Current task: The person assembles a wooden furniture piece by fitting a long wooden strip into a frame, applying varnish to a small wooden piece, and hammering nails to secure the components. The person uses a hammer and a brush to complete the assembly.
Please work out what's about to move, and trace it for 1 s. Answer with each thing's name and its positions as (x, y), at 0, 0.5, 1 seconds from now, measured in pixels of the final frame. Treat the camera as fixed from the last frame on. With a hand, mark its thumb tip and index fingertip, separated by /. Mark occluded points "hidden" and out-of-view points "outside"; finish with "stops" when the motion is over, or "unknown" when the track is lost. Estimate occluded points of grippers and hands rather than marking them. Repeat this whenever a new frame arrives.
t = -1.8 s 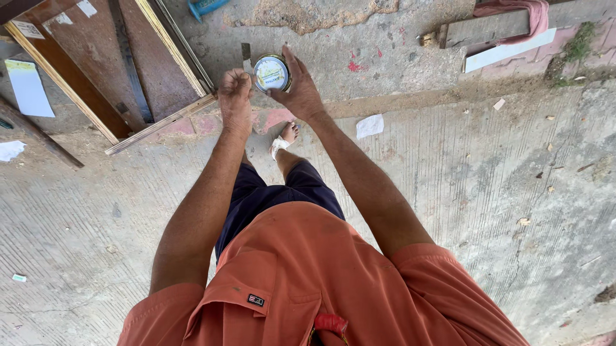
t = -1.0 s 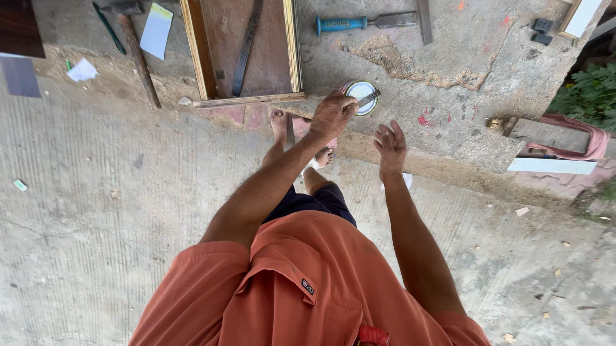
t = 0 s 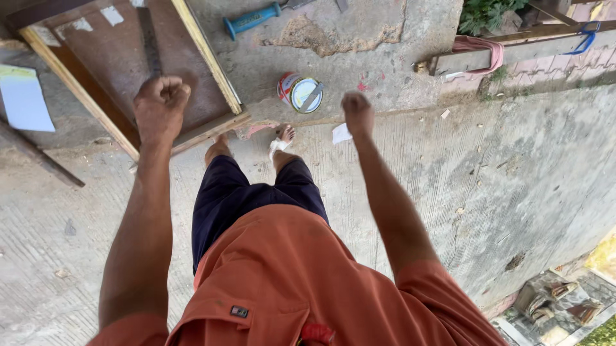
long thin laminate strip: (342, 5) (307, 19) (270, 34)
left hand: (186, 86)/(180, 81) (180, 136)/(178, 138) (225, 102)/(225, 98)

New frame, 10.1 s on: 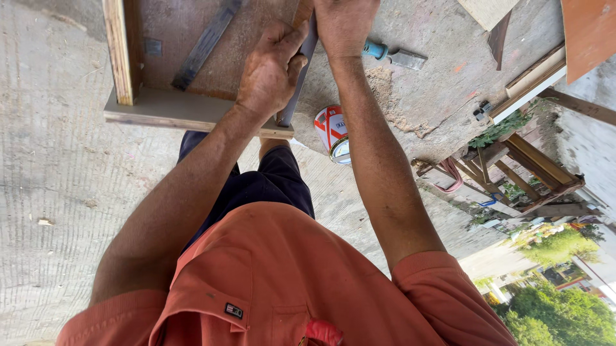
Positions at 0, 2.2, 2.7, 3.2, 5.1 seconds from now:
long thin laminate strip: (301, 67) (282, 61) (296, 57) stops
blue-handled chisel: (387, 53) (387, 53) (387, 53) (377, 59) outside
left hand: (305, 59)/(307, 25) (265, 114)/(258, 88) (268, 91)/(265, 63) (356, 43)/(374, 24) outside

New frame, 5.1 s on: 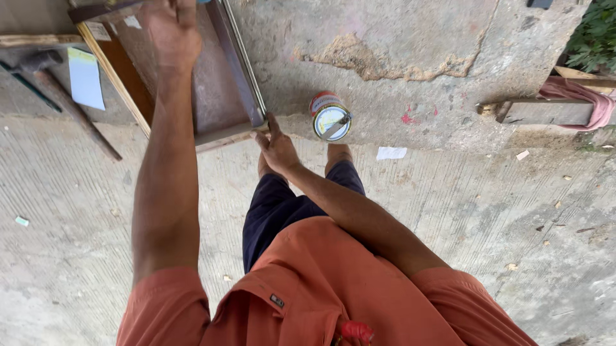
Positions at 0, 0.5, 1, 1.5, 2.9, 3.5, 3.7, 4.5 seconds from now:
blue-handled chisel: (202, 2) (207, 108) (225, 152) (229, 157) (251, 180) (299, 47) (297, 18) (294, 26)
long dark metal file: (182, 80) (182, 80) (182, 80) (182, 80) (182, 80) (182, 80) (182, 80) (176, 43)
left hand: outside (236, 99)/(230, 88) (252, 133)/(240, 125) (252, 137)/(239, 129) (260, 152)/(252, 160) (304, 64)/(292, 45) (314, 28)/(298, 5) (188, 76)/(174, 61)
right hand: (248, 132)/(266, 106) (251, 131)/(270, 106) (250, 133)/(268, 103) (251, 133)/(268, 104) (252, 135)/(267, 104) (267, 165)/(267, 137) (282, 179)/(280, 158) (236, 41)/outside

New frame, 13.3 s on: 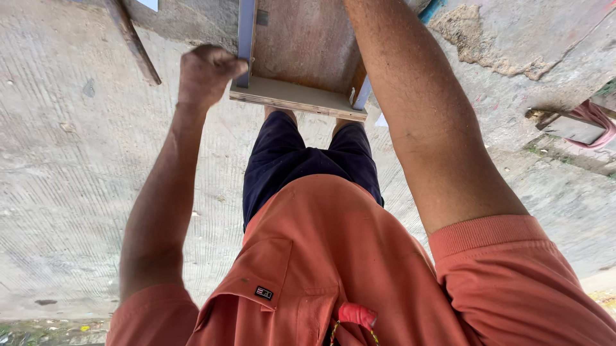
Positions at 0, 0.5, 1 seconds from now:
long thin laminate strip: (246, 34) (250, 29) (248, 20)
left hand: (251, 53)/(237, 64) (250, 83)/(236, 74) (168, 36)/(123, 12)

